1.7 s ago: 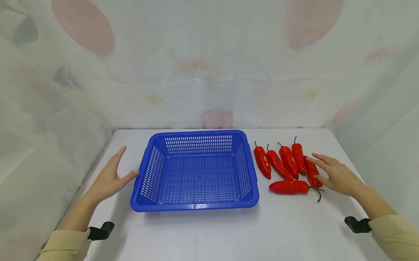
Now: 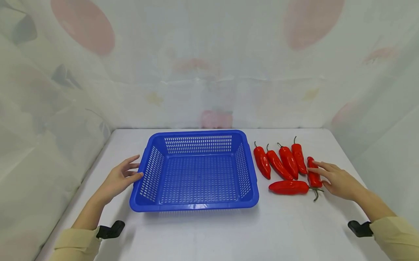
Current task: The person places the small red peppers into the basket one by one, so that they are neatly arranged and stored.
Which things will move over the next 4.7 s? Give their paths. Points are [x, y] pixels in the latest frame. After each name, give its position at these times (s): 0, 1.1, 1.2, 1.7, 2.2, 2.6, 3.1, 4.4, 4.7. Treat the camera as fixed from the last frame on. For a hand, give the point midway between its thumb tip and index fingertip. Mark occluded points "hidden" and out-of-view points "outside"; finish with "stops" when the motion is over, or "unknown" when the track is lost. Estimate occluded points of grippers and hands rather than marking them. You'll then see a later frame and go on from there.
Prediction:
red pepper: [314, 173] [330, 178] [330, 178] [332, 180] [336, 182] [337, 182] [332, 181] stops
right hand: [312, 179] [324, 180] [324, 180] [328, 180] [334, 181] [334, 179] [329, 176] [323, 173] [324, 173]

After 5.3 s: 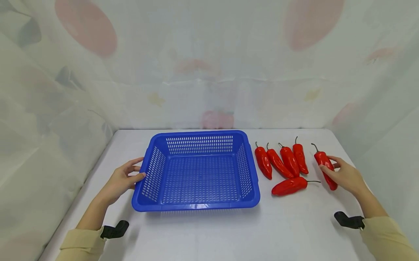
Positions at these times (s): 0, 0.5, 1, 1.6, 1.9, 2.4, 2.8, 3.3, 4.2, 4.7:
red pepper: [326, 170] [316, 161] [303, 155] [290, 147] [282, 142] [264, 137] [250, 137] [231, 141] [203, 149] hidden
right hand: [322, 163] [311, 155] [299, 149] [287, 141] [278, 137] [259, 131] [244, 130] [225, 133] [196, 143] unknown

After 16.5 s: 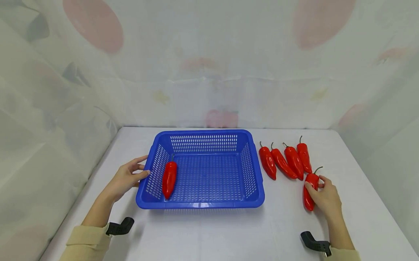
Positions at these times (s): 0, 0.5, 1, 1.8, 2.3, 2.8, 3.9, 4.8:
red pepper: [310, 191] [309, 191] [310, 192] [314, 189] [308, 183] [300, 175] [285, 158] [262, 147]
right hand: [311, 183] [309, 183] [311, 182] [314, 178] [308, 171] [299, 163] [283, 146] [259, 132]

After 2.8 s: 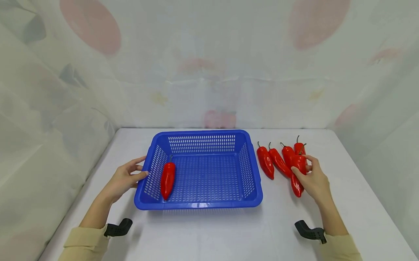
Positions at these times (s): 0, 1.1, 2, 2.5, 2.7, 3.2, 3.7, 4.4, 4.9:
red pepper: [298, 175] [283, 158] [260, 147] [245, 145] [237, 145] [225, 148] [214, 152] [202, 157] [194, 161]
right hand: [296, 163] [280, 145] [257, 133] [241, 132] [233, 132] [219, 135] [207, 139] [194, 146] [186, 150]

